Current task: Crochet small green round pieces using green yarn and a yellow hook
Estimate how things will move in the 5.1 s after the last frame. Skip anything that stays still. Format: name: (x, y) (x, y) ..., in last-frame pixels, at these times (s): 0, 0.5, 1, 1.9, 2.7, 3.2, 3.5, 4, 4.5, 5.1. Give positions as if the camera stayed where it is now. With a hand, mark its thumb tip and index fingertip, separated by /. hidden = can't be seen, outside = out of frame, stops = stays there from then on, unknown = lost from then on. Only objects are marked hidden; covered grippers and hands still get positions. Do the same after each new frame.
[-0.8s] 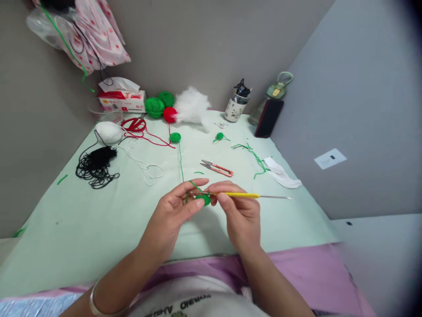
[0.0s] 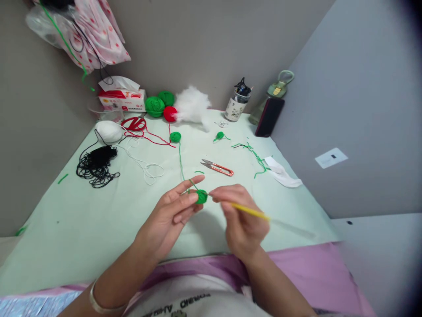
yellow-handled crochet hook: (251, 211) (223, 233) (242, 184) (251, 195) (244, 188) (254, 208) (237, 234) (221, 235) (244, 184) (226, 236)
small green crochet piece: (201, 196) (201, 196) (204, 197) (202, 199) (204, 199) (199, 198) (205, 206) (205, 202) (204, 198) (204, 196)
left hand: (202, 191)/(205, 178) (206, 191)/(207, 178) (204, 194)/(206, 181) (202, 194)/(203, 179) (205, 196)/(207, 183) (201, 200)/(203, 185) (207, 197)/(208, 179) stops
right hand: (222, 200)/(210, 196) (210, 206)/(198, 199) (226, 185)/(215, 188) (227, 192)/(215, 194) (225, 187)/(215, 189) (225, 204)/(212, 198) (216, 208)/(202, 200) (211, 206)/(197, 201) (225, 184)/(214, 188) (212, 207)/(199, 203)

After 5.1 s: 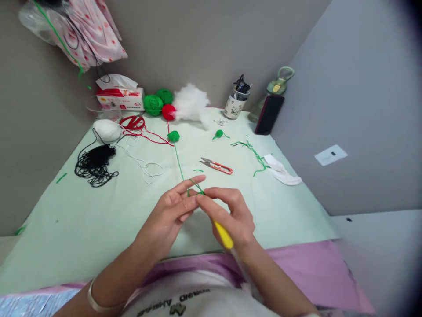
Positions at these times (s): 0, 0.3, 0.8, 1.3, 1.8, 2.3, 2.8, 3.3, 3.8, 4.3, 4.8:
yellow-handled crochet hook: (224, 235) (239, 197) (249, 188) (245, 186) (248, 216) (221, 230) (242, 184) (246, 203) (241, 193) (251, 189) (242, 183)
small green yarn ball: (173, 137) (173, 137) (169, 138) (168, 138) (169, 141) (165, 140) stops
right hand: (210, 205)/(196, 202) (217, 193)/(207, 193) (225, 188)/(217, 189) (225, 187)/(213, 190) (218, 202)/(206, 196) (208, 204)/(196, 195) (223, 184)/(212, 186) (219, 199)/(206, 195) (220, 190)/(207, 191) (226, 188)/(216, 189) (226, 184)/(215, 191)

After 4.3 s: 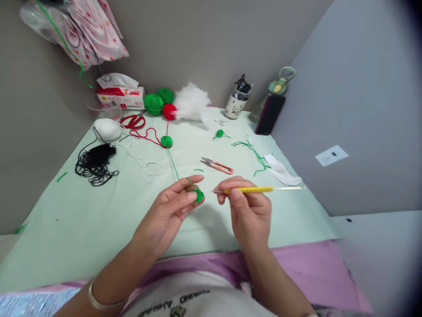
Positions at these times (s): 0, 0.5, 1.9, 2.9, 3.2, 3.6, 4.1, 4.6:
yellow-handled crochet hook: (253, 189) (244, 183) (242, 184) (213, 240) (246, 189) (219, 228) (234, 181) (244, 203)
small green crochet piece: (198, 195) (199, 199) (201, 197) (196, 197) (195, 196) (190, 203) (195, 197) (189, 196)
left hand: (199, 192)/(201, 178) (200, 197)/(202, 180) (201, 193)/(203, 179) (202, 200)/(196, 173) (196, 189)/(198, 172) (193, 188)/(197, 175) (196, 194)/(196, 178) (191, 193)/(192, 178)
right hand: (228, 188)/(218, 190) (228, 185)/(217, 191) (225, 184)/(215, 187) (202, 210)/(188, 203) (224, 187)/(211, 189) (204, 206)/(190, 197) (219, 183)/(208, 187) (218, 198)/(205, 193)

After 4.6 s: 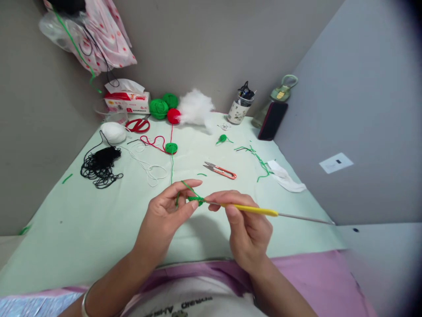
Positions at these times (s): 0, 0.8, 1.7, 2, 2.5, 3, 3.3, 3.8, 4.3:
yellow-handled crochet hook: (255, 210) (248, 197) (242, 188) (245, 225) (243, 199) (244, 197) (245, 188) (223, 241) (233, 226)
left hand: (199, 198)/(200, 184) (204, 196)/(206, 180) (202, 198)/(202, 183) (203, 199)/(198, 182) (207, 199)/(206, 183) (206, 197)/(205, 183) (204, 200)/(205, 187) (210, 200)/(207, 181) (209, 197)/(206, 179)
right hand: (227, 205)/(216, 200) (227, 195)/(215, 197) (228, 188)/(217, 194) (215, 212)/(201, 204) (219, 196)/(209, 196) (227, 195)/(215, 196) (231, 189)/(220, 194) (213, 214)/(199, 206) (213, 206)/(202, 201)

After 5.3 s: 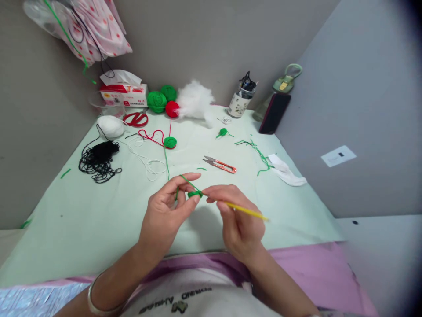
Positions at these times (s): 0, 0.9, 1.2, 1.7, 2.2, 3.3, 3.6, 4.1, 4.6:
yellow-handled crochet hook: (247, 211) (259, 198) (246, 187) (252, 209) (256, 195) (245, 182) (251, 186) (242, 236) (255, 193)
small green crochet piece: (195, 195) (198, 192) (205, 197) (198, 196) (201, 195) (208, 198) (204, 197) (199, 193) (206, 198)
left hand: (201, 193)/(198, 176) (200, 187)/(204, 179) (206, 194)/(207, 182) (201, 193)/(202, 180) (203, 191)/(204, 177) (210, 195)/(211, 182) (205, 196)/(206, 180) (205, 193)/(204, 178) (208, 193)/(207, 174)
right hand: (217, 201)/(204, 195) (228, 191)/(217, 188) (225, 187)/(214, 188) (223, 202)/(209, 197) (232, 191)/(221, 191) (234, 180)/(225, 186) (232, 186)/(220, 190) (213, 212)/(205, 200) (232, 189)/(219, 191)

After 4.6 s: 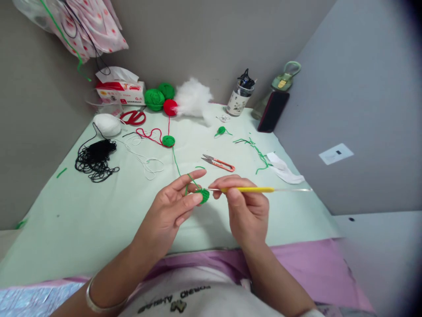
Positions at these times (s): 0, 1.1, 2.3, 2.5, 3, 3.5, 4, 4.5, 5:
yellow-handled crochet hook: (253, 189) (245, 180) (252, 186) (244, 178) (237, 181) (238, 222) (255, 190) (240, 178) (256, 197)
small green crochet piece: (203, 195) (201, 195) (201, 197) (200, 201) (204, 198) (201, 199) (197, 189) (203, 194) (198, 194)
left hand: (205, 191)/(204, 171) (202, 192)/(204, 178) (206, 193)/(207, 174) (205, 197)/(208, 181) (210, 201)/(210, 177) (202, 188)/(205, 173) (202, 184)/(204, 169) (203, 192)/(205, 176) (203, 193)/(204, 178)
right hand: (229, 186)/(216, 188) (230, 180)/(218, 185) (230, 185)/(221, 186) (234, 176)/(225, 184) (224, 179)/(216, 183) (213, 200)/(203, 191) (229, 186)/(219, 184) (228, 176)/(220, 184) (227, 195)/(215, 192)

